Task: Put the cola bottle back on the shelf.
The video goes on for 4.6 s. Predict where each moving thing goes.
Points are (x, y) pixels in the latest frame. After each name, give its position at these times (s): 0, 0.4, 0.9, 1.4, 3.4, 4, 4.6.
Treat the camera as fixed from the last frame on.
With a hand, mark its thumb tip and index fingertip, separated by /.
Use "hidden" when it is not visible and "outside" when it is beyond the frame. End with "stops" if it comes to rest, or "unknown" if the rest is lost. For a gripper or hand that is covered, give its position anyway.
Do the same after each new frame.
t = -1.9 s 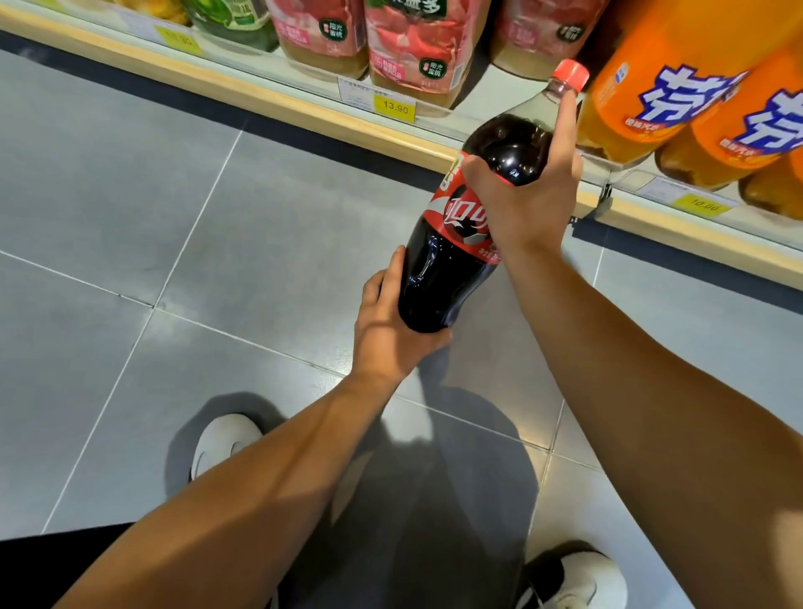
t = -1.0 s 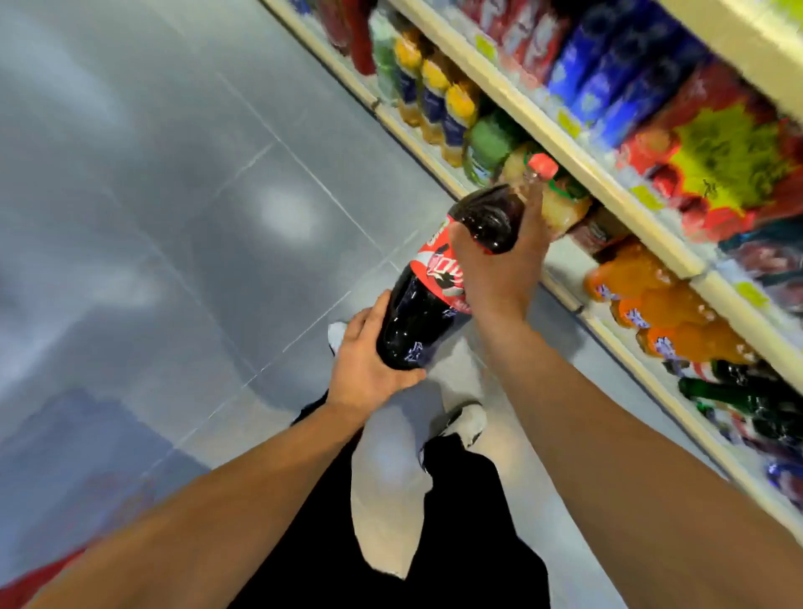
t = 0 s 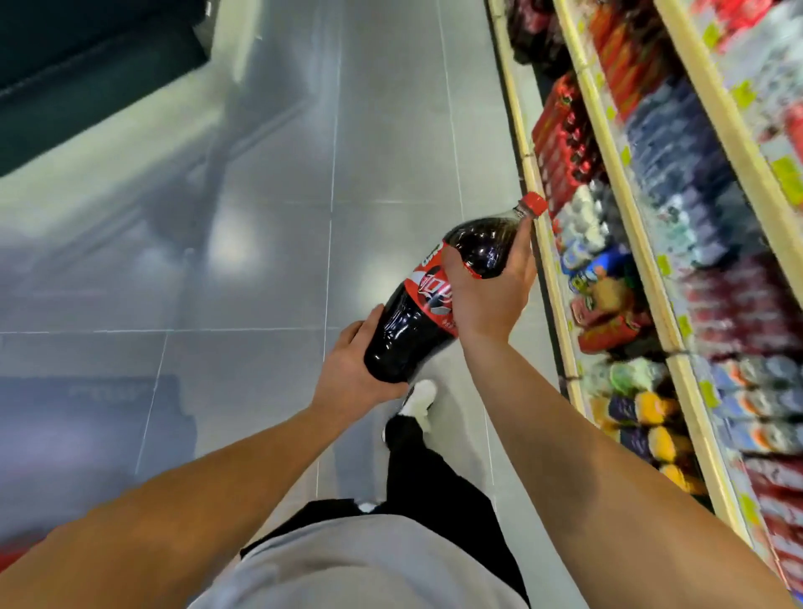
large cola bottle with red label: (443, 291) (437, 58) outside outside (535, 23) stops
left hand: (410, 389)/(377, 305) (413, 193)/(383, 128) (406, 26)/outside outside (520, 66)/(532, 42) (520, 71)/(527, 48) (521, 68)/(525, 49)
right hand: (448, 245)/(529, 213) (443, 45)/(508, 18) outside outside (534, 27)/(551, 26) (532, 26)/(553, 16) (530, 25)/(551, 11)

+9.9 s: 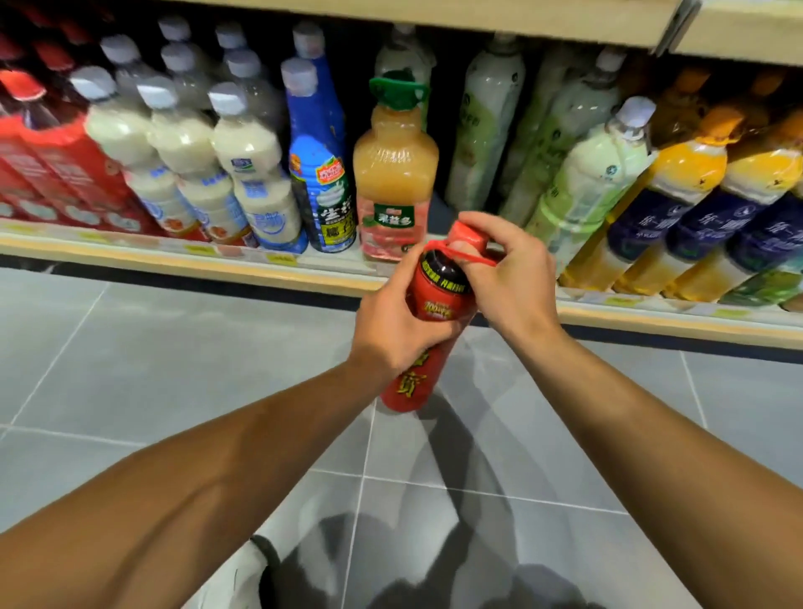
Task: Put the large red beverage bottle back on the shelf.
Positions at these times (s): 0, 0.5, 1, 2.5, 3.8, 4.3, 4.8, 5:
large red herbal tea bottle with yellow lettering: (433, 320) (419, 341) (457, 339) (335, 219) hidden hidden outside outside
left hand: (470, 323)/(431, 244) (440, 349)/(403, 280) (438, 426)/(405, 354) (140, 510)/(117, 222) unknown
right hand: (453, 243)/(458, 212) (408, 317)/(445, 249) (459, 297)/(507, 265) (299, 34)/outside unknown

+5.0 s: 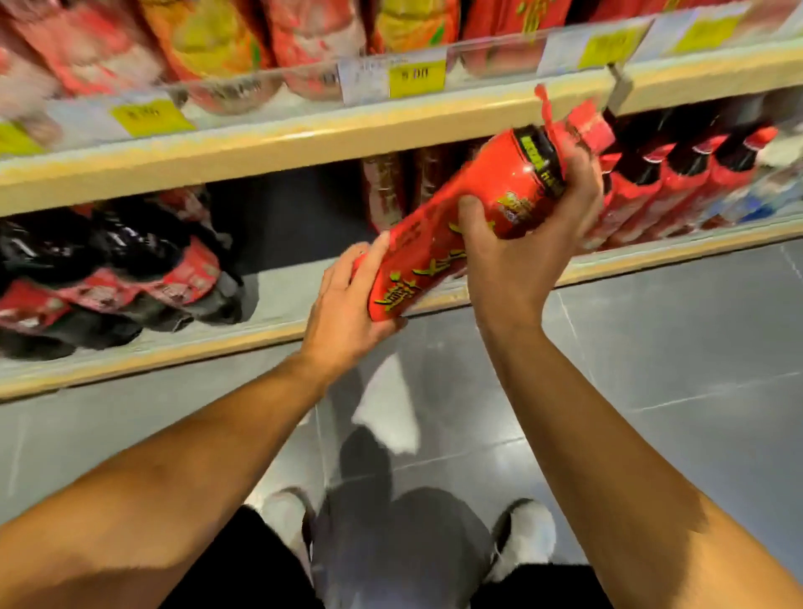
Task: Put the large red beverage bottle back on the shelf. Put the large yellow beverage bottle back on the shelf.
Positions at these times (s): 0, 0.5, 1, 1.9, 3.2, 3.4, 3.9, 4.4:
large red herbal tea bottle with yellow lettering: (470, 220) (439, 228) (393, 230) (407, 218) (413, 233) stops
left hand: (403, 321)/(380, 232) (415, 298)/(398, 242) (382, 269)/(384, 259) (407, 279)/(380, 234) unknown
right hand: (474, 201)/(559, 152) (432, 237)/(481, 209) (379, 242)/(397, 206) (408, 256)/(416, 189) unknown

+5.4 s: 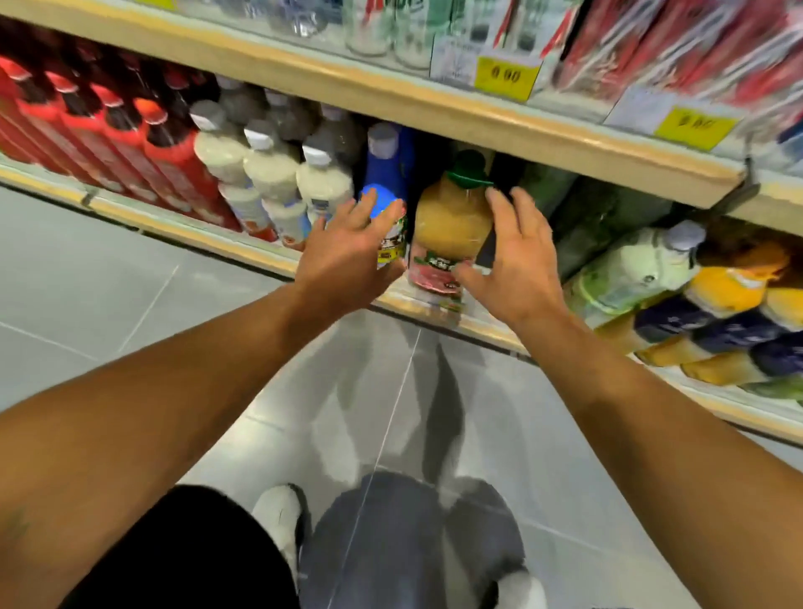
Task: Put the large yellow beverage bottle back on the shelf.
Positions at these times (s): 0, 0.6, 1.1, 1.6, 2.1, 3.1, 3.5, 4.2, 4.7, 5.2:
large yellow juice bottle with green cap and pink label: (449, 229) (448, 229) (491, 239) (515, 224) (522, 228) (505, 216) (480, 236) (443, 455) hidden hidden
left hand: (401, 264)/(395, 205) (426, 258)/(412, 207) (484, 280)/(471, 199) (482, 278)/(479, 217) (464, 300)/(447, 230) (482, 287)/(450, 225) (445, 308)/(442, 249) outside/(382, 460) unknown
right hand: (453, 266)/(494, 198) (458, 183)/(453, 181) (542, 227)/(530, 219) (491, 224)/(576, 197) (522, 223)/(601, 205) (497, 215)/(563, 181) (465, 225)/(532, 184) (466, 464)/(562, 393) unknown

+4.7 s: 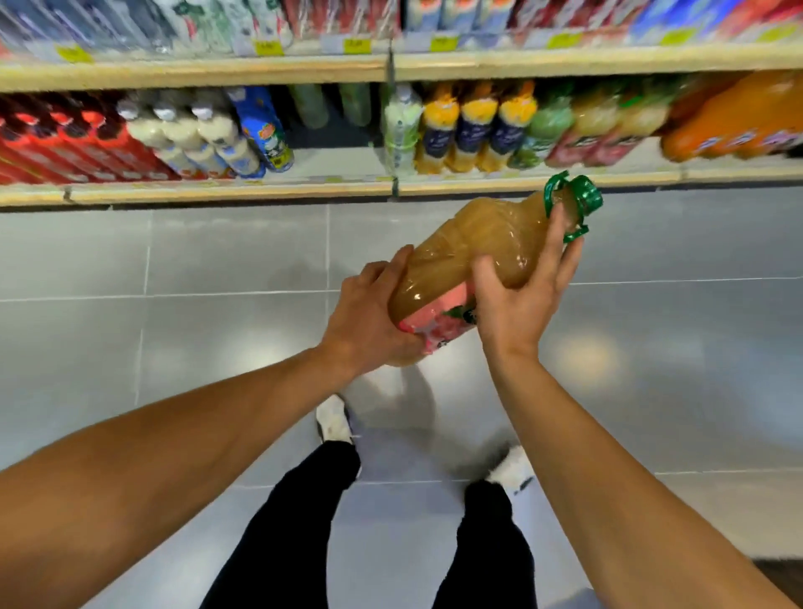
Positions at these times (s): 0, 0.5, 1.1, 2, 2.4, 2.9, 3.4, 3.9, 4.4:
large yellow juice bottle with green cap and pink label: (477, 266) outside outside (740, 135) (730, 135) (724, 135) (697, 131) (691, 123) (693, 117)
left hand: (440, 342)/(408, 245) outside/(793, 234) outside/(781, 119) (684, 180)/(683, 132) (669, 171)/(678, 128) (662, 163)/(671, 122) (664, 162)/(662, 126) (669, 139)/(679, 110) (669, 136)/(676, 107)
right hand: (484, 255)/(560, 204) outside outside (738, 140)/(788, 113) (718, 153)/(770, 132) (709, 157)/(754, 141) (688, 153)/(717, 132) (686, 132)/(709, 100) (686, 129)/(707, 98)

